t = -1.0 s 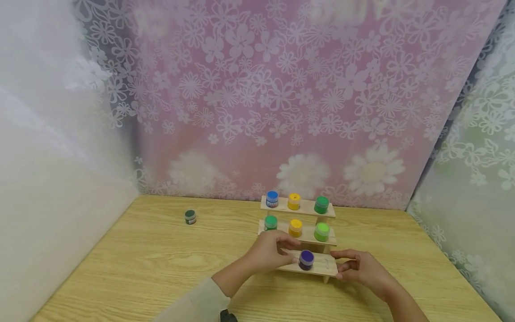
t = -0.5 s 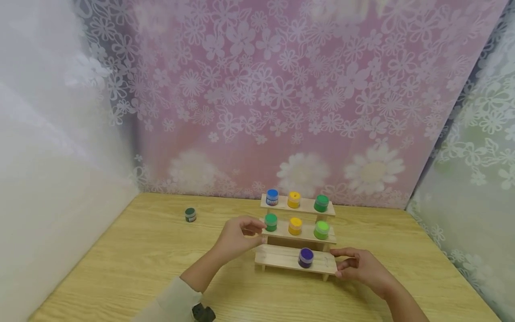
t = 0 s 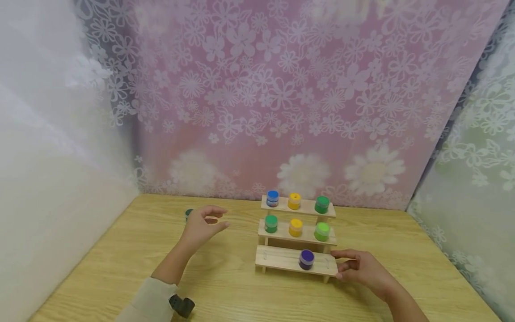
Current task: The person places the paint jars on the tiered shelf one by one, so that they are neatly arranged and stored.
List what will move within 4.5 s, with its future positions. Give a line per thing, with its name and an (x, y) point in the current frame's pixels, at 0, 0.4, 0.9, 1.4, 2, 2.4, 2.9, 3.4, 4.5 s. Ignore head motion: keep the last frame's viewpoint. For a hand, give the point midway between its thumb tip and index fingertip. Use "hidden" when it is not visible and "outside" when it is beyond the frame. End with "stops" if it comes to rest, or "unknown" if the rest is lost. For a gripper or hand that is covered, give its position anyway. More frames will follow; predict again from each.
dark green paint jar: (189, 215) (189, 215) (189, 215) (189, 215) (191, 215) (192, 219) (196, 219) (208, 218) (241, 230)
left hand: (234, 217) (214, 211) (203, 209) (202, 210) (201, 212) (203, 215) (206, 215) (219, 215) (252, 229)

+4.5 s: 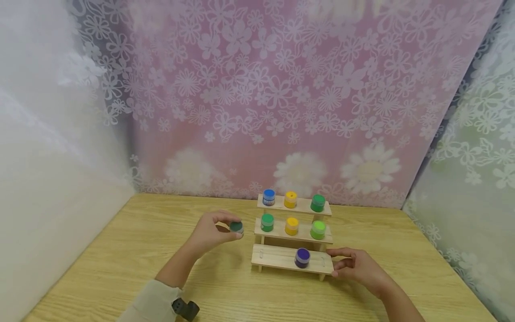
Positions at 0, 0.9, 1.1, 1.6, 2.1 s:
dark green paint jar: (237, 229) (266, 242) (271, 250) (276, 254) (278, 254)
left hand: (248, 228) (277, 242) (282, 249) (286, 255) (286, 254)

